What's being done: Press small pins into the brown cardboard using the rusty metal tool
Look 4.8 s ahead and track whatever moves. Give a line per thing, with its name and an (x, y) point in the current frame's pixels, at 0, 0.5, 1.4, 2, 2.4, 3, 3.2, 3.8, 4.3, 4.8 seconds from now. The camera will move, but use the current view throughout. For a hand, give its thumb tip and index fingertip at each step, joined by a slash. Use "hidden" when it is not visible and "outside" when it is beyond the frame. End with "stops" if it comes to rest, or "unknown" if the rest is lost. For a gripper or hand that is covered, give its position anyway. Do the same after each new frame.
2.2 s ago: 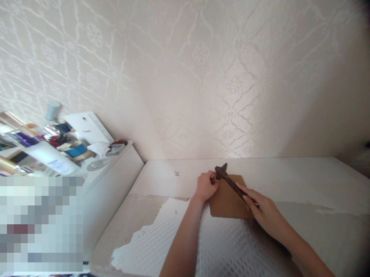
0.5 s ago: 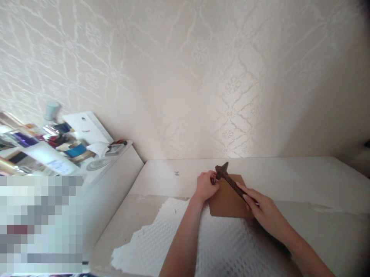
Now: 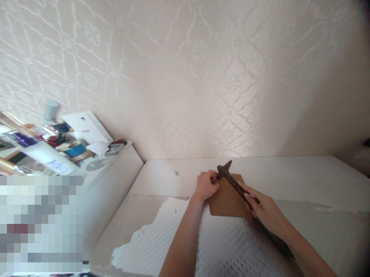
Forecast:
rusty metal hammer: (243, 194) (243, 195) (243, 193) (242, 194) (241, 195) (256, 189) (275, 188) (285, 194) (288, 199) (288, 199)
left hand: (215, 185)/(218, 177) (215, 185)/(218, 177) (215, 185)/(218, 178) (216, 185)/(217, 179) (216, 184)/(217, 179) (215, 184)/(218, 178) (215, 184)/(218, 178) (213, 182)/(216, 176) (210, 180)/(211, 174) (173, 170)/(172, 170)
right hand: (246, 194)/(238, 183) (244, 194)/(237, 184) (245, 194)/(236, 183) (245, 197)/(234, 185) (244, 197)/(233, 185) (255, 190)/(248, 177) (272, 187)/(270, 175) (281, 191)/(281, 182) (234, 192)/(232, 180) (233, 193)/(230, 183)

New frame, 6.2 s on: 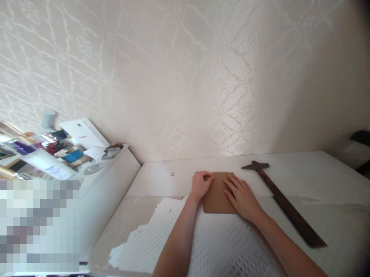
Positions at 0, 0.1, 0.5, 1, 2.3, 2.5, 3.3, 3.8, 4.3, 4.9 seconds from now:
rusty metal hammer: (278, 195) (278, 195) (278, 195) (278, 195) (269, 182) (249, 187) (232, 189) stops

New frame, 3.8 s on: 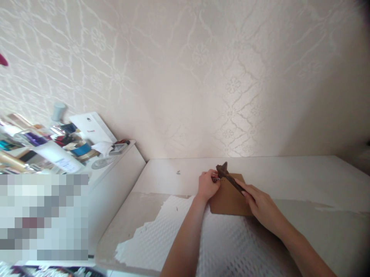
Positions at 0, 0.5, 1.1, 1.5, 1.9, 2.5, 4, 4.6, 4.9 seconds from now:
rusty metal hammer: (242, 190) (242, 190) (242, 191) (243, 191) (242, 192) (242, 192) (280, 197) stops
small metal pin: hidden hidden hidden hidden hidden hidden (179, 172) (178, 171) (208, 168)
left hand: (216, 182)/(219, 176) (216, 182)/(219, 176) (216, 183)/(219, 176) (217, 183)/(219, 176) (217, 183)/(219, 177) (217, 183)/(219, 177) (175, 174)/(178, 173) (177, 170)/(180, 169) (206, 169)/(209, 169)
right hand: (244, 192)/(233, 181) (244, 192)/(234, 182) (245, 193)/(234, 182) (245, 194)/(234, 182) (245, 194)/(234, 182) (245, 193)/(234, 182) (261, 184)/(259, 175) (254, 184)/(251, 178) (242, 188)/(237, 182)

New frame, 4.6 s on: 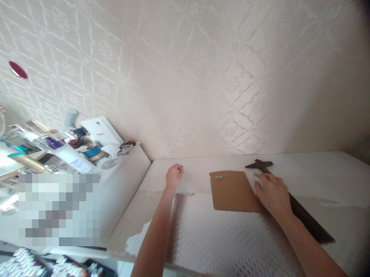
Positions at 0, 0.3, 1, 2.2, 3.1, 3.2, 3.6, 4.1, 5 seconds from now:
rusty metal hammer: (286, 194) (286, 194) (286, 194) (283, 191) (249, 186) stops
small metal pin: (182, 170) (211, 166) (223, 174) stops
left hand: (181, 169)/(183, 168) (209, 168)/(212, 167) (223, 175)/(226, 174) (222, 175)/(226, 177) (217, 171)/(224, 174) stops
right hand: (257, 181)/(254, 175) (245, 185)/(241, 179) (244, 186)/(238, 181) (275, 185)/(274, 174) (250, 189)/(238, 177) (250, 189)/(238, 178) (251, 188)/(240, 177) stops

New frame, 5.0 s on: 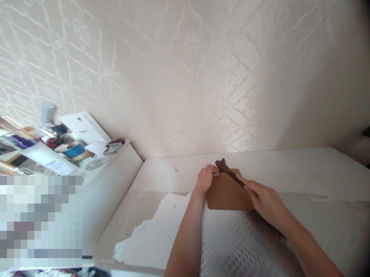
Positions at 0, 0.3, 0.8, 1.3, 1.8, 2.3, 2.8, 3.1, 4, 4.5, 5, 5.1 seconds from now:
rusty metal hammer: (244, 186) (244, 186) (242, 188) (244, 186) (242, 186) (243, 186) (242, 186) (242, 188) (243, 188) (263, 183) (279, 185) (279, 186)
left hand: (211, 168)/(218, 171) (211, 168)/(218, 171) (211, 168)/(218, 172) (217, 176)/(218, 170) (216, 177)/(218, 169) (216, 178)/(218, 170) (216, 178)/(218, 169) (216, 178)/(218, 170) (216, 178)/(218, 171) (215, 178)/(218, 171) (215, 175)/(216, 169) (210, 171)/(212, 167)
right hand: (247, 189)/(235, 177) (247, 190)/(235, 178) (246, 190)/(234, 178) (248, 189)/(236, 177) (245, 188)/(234, 177) (246, 188)/(235, 177) (245, 188)/(234, 178) (245, 188)/(235, 178) (246, 188)/(235, 178) (257, 181)/(256, 168) (274, 181)/(274, 173) (274, 180)/(273, 173)

